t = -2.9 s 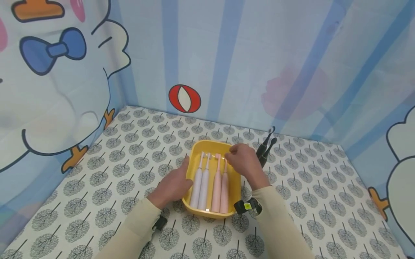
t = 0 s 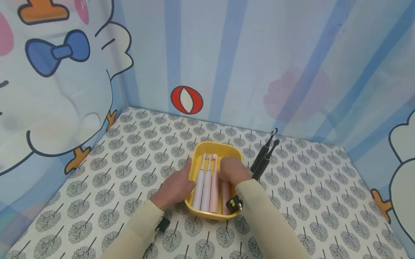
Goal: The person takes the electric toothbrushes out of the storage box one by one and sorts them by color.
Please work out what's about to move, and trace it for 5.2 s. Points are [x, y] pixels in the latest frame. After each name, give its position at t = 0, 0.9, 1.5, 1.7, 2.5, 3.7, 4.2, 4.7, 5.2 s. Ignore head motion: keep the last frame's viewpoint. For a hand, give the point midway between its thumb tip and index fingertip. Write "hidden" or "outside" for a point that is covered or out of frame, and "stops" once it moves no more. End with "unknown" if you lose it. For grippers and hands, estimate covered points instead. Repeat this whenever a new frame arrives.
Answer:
pink electric toothbrush: [226, 188] [227, 181] [229, 175] [229, 173] [232, 162] [255, 157] [267, 160] [279, 160] [286, 157]
right hand: [222, 172] [224, 165] [226, 160] [226, 158] [229, 150] [251, 150] [263, 153] [274, 152] [280, 150]

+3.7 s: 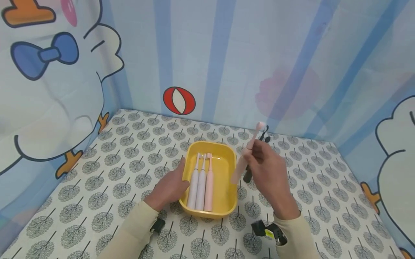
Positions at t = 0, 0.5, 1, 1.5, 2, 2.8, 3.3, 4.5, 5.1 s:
pink electric toothbrush: [247, 155] [259, 157] [271, 157] [277, 153] [275, 150] [271, 149] stops
right hand: [243, 148] [255, 150] [265, 149] [271, 147] [271, 143] [267, 141] [267, 143] stops

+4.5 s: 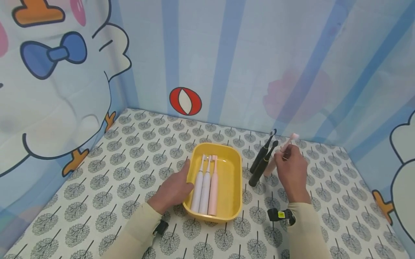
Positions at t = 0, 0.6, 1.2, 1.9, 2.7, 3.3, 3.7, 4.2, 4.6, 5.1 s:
right hand: [276, 149] [277, 148] [285, 149] [285, 146] [248, 148] [229, 157] [223, 161] [220, 167] [217, 170] [214, 173]

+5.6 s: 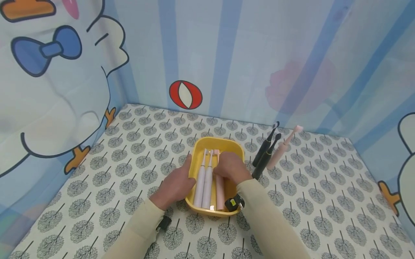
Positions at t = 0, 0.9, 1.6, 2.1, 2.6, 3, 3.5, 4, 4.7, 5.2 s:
pink electric toothbrush: [219, 182] [220, 180] [220, 177] [222, 175] [224, 168] [225, 163] [227, 156] [232, 151] [244, 152] [256, 153]
right hand: [217, 168] [218, 166] [219, 163] [221, 162] [222, 153] [224, 148] [225, 144] [229, 145] [241, 146] [252, 147]

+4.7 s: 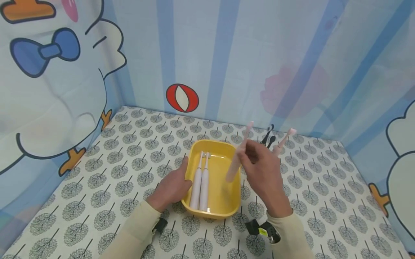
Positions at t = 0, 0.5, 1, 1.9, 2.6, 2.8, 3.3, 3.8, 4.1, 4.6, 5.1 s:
pink electric toothbrush: [239, 153] [252, 154] [264, 157] [280, 156] [278, 156] [279, 156] [279, 157] [278, 157] [277, 157] [277, 159] [277, 161]
right hand: [236, 148] [248, 149] [261, 152] [278, 149] [275, 148] [275, 149] [275, 150] [273, 151] stops

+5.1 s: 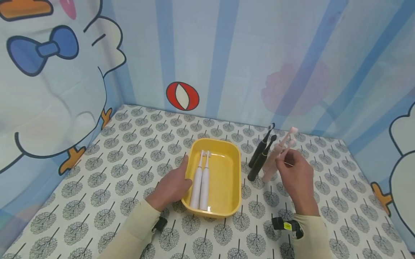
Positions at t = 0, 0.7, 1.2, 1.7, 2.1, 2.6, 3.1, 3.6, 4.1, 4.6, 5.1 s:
right hand: [274, 152] [289, 149] [281, 149] [262, 150] [243, 151] [223, 151] [214, 158] [209, 164] [205, 167] stops

